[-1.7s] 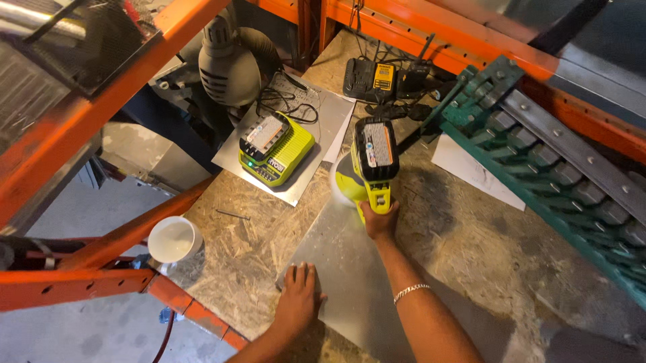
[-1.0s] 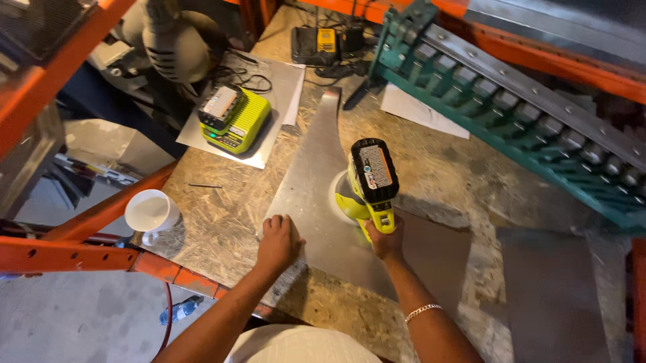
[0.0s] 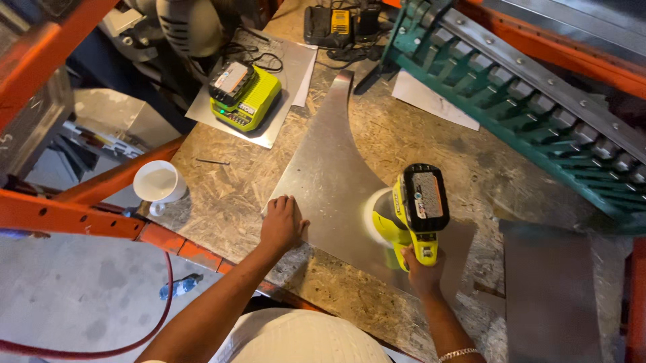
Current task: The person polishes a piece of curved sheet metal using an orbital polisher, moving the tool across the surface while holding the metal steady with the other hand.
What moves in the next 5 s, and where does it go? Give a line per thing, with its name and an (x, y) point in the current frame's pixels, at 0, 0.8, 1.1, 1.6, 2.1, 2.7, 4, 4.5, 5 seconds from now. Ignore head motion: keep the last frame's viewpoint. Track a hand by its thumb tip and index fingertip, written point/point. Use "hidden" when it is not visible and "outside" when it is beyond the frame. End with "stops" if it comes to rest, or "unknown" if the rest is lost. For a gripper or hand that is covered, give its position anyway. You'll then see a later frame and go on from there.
yellow-green cordless orbital polisher: (412, 214) (328, 155) (330, 127) (340, 122) (352, 166) (433, 214) (422, 220) (361, 187) (328, 157)
right hand: (402, 248)/(408, 253) (335, 191)/(342, 191) (336, 162)/(340, 166) (341, 158)/(345, 163) (351, 201)/(358, 201) (418, 247)/(426, 250) (409, 254)/(416, 257) (358, 223)/(366, 223) (333, 193)/(343, 188)

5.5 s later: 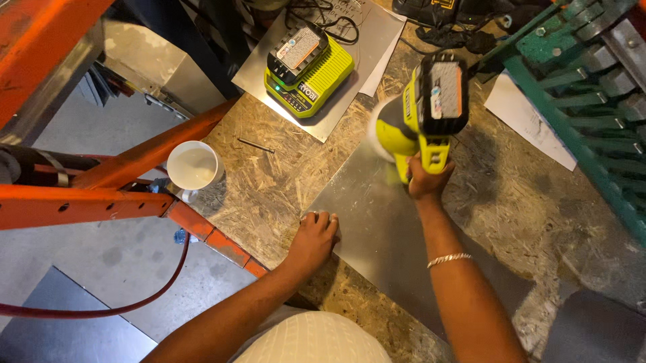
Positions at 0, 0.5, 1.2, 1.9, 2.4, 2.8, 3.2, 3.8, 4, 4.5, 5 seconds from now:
yellow-green cordless orbital polisher: (424, 113) (424, 104) (393, 187) (475, 268) (535, 313) (530, 339) (498, 321) (426, 268) (414, 254) (395, 217) (375, 200)
left hand: (335, 240)/(333, 219) (336, 238)/(333, 218) (332, 240)/(327, 225) (331, 241)/(323, 227) (334, 244)/(333, 218) (331, 246)/(333, 220) (331, 245)/(332, 223) (330, 241)/(330, 217) (330, 241)/(331, 217) (334, 252)/(331, 231) (335, 264)/(326, 239)
right hand: (407, 160)/(410, 168) (410, 150)/(415, 157) (386, 230)/(392, 227) (452, 300)/(460, 305) (496, 336)/(505, 344) outside (463, 354)/(473, 357) (411, 308)/(422, 306) (400, 294)/(410, 293) (382, 258)/(392, 259) (366, 244)/(374, 240)

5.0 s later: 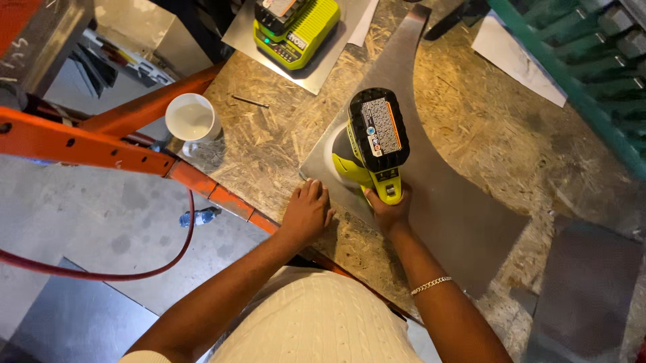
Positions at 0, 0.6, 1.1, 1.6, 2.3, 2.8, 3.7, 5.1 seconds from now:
yellow-green cordless orbital polisher: (370, 147) (353, 133) (372, 131) (354, 128) (393, 83) (408, 39) (362, 123) (505, 225)
left hand: (335, 211)/(325, 190) (335, 215)/(324, 190) (335, 216)/(323, 192) (334, 218)/(321, 197) (335, 217)/(323, 199) (336, 217)/(323, 199) (334, 218)/(323, 192) (338, 193)/(333, 164)
right hand: (364, 191)/(372, 186) (357, 175)/(365, 176) (370, 177)/(378, 174) (358, 175)/(370, 164) (387, 130)/(397, 127) (402, 87)/(404, 94) (365, 169)/(372, 166) (474, 257)/(481, 260)

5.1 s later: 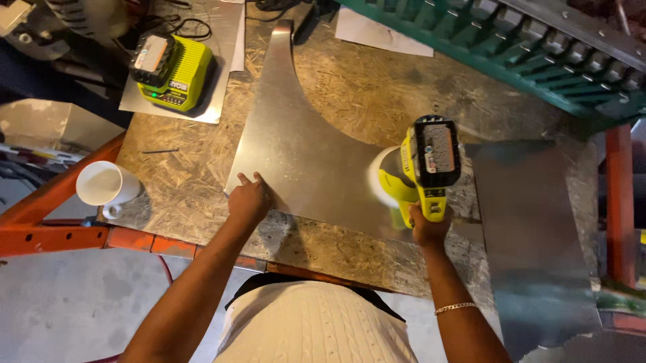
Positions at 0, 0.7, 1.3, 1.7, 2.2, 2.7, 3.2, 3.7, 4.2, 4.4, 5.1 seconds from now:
yellow-green cordless orbital polisher: (421, 168) (446, 170) (438, 228) (406, 209) (366, 203) (412, 213) (447, 221) (394, 208) (370, 216) (382, 208) (322, 192)
left hand: (268, 198)/(256, 175) (283, 209)/(250, 182) (281, 210)/(249, 183) (283, 211)/(249, 184) (268, 203)/(251, 184) (270, 208)/(250, 184) (268, 207)/(249, 184) (264, 202)/(248, 184) (259, 202)/(249, 184) (260, 201)/(250, 184) (250, 203)/(252, 182)
right hand: (409, 207)/(414, 207) (431, 208)/(437, 209) (428, 271)/(434, 267) (398, 249)/(407, 246) (369, 244)/(379, 242) (409, 253)/(415, 251) (436, 263)/(444, 262) (393, 247)/(401, 246) (379, 253)/(388, 256) (387, 246)/(393, 251) (333, 232)/(339, 221)

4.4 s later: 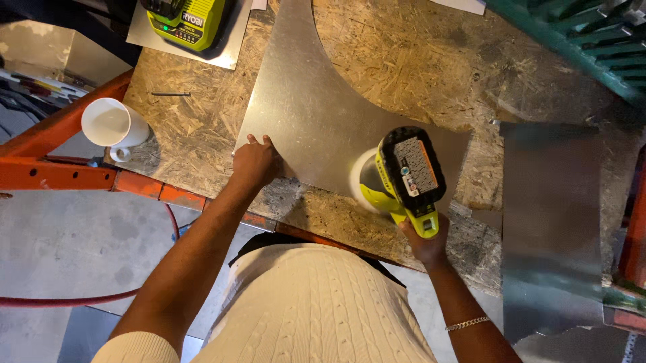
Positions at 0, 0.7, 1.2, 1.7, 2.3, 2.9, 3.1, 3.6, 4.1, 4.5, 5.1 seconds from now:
yellow-green cordless orbital polisher: (402, 180) (341, 157) (336, 161) (387, 165) (399, 163) (345, 143) (356, 148) (369, 138) (370, 146) (347, 136) (327, 140)
left hand: (275, 160)/(265, 140) (263, 160)/(266, 138) (262, 161)/(268, 140) (249, 160)/(259, 140) (247, 163)/(258, 141) (250, 162)/(256, 139) (248, 165)/(257, 138) (232, 168)/(252, 139) (242, 170)/(255, 145) (241, 170)/(254, 147) (243, 159)/(253, 149)
right hand: (402, 219)/(407, 225) (348, 199)/(355, 189) (348, 198)/(356, 193) (387, 210)/(395, 202) (395, 207)/(405, 201) (350, 190)/(359, 186) (360, 195)/(372, 185) (375, 189)/(397, 172) (376, 194)/(399, 177) (352, 185)/(359, 181) (337, 186)/(342, 186)

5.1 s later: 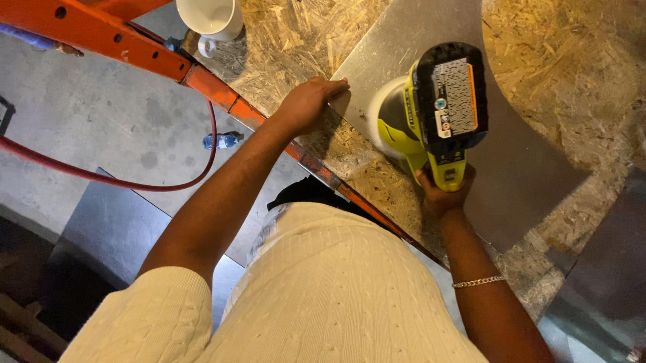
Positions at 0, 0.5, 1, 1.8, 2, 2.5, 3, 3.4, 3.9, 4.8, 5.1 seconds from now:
yellow-green cordless orbital polisher: (434, 114) (425, 108) (412, 102) (411, 99) (410, 100) (427, 101) (381, 76) (372, 66) (365, 58) (426, 90) (380, 71)
left hand: (331, 101)/(346, 93) (326, 98)/(346, 86) (319, 96)/(316, 94) (403, 154)/(396, 133) (426, 173)/(418, 130) (406, 166)/(402, 149) (377, 134)/(371, 126) (369, 126)/(363, 121) (364, 116)/(356, 117) (408, 152)/(403, 141) (372, 130)/(366, 128)
right hand: (420, 170)/(428, 173) (413, 162)/(421, 164) (405, 158)/(415, 154) (403, 160)/(415, 151) (400, 163)/(408, 142) (455, 181)/(490, 134) (448, 171)/(491, 133) (443, 171)/(490, 132) (442, 173)/(489, 134) (472, 182)/(501, 128) (461, 176)/(500, 126)

